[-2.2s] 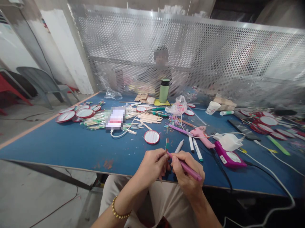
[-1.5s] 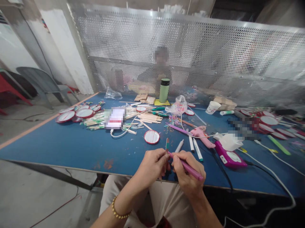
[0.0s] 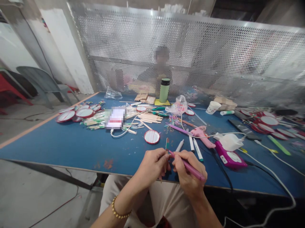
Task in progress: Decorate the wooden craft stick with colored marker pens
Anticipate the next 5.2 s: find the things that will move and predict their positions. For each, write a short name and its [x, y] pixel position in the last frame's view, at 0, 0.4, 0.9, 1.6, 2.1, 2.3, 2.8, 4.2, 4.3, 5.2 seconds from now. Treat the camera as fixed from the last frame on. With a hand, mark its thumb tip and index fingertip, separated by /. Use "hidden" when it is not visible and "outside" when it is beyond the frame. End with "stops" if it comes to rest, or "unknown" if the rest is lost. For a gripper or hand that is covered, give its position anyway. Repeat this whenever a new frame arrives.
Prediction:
pink marker pen: [188, 166] [185, 165] [187, 166] [185, 165] [185, 166] [186, 165] [186, 165] [195, 163] [192, 161] [190, 164]
left hand: [172, 152]/[168, 166] [172, 152]/[167, 166] [172, 152]/[168, 166] [172, 153]/[167, 166] [172, 152]/[167, 166] [172, 151]/[167, 166] [172, 151]/[167, 166] [170, 154]/[170, 158] [173, 152]/[171, 159] [174, 155]/[171, 165]
right hand: [176, 155]/[172, 157] [175, 155]/[171, 158] [176, 155]/[172, 157] [175, 155]/[170, 159] [175, 155]/[170, 158] [175, 155]/[172, 159] [175, 155]/[171, 159] [182, 155]/[180, 152] [180, 152]/[177, 149] [179, 154]/[174, 154]

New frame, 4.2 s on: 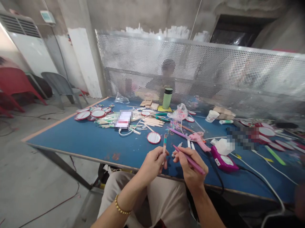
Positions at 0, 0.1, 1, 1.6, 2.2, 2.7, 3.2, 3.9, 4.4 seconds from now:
left hand: [169, 151]/[169, 156] [172, 150]/[170, 157] [172, 152]/[169, 162] stops
right hand: [179, 152]/[177, 150] [178, 150]/[175, 148] [177, 152]/[172, 152] stops

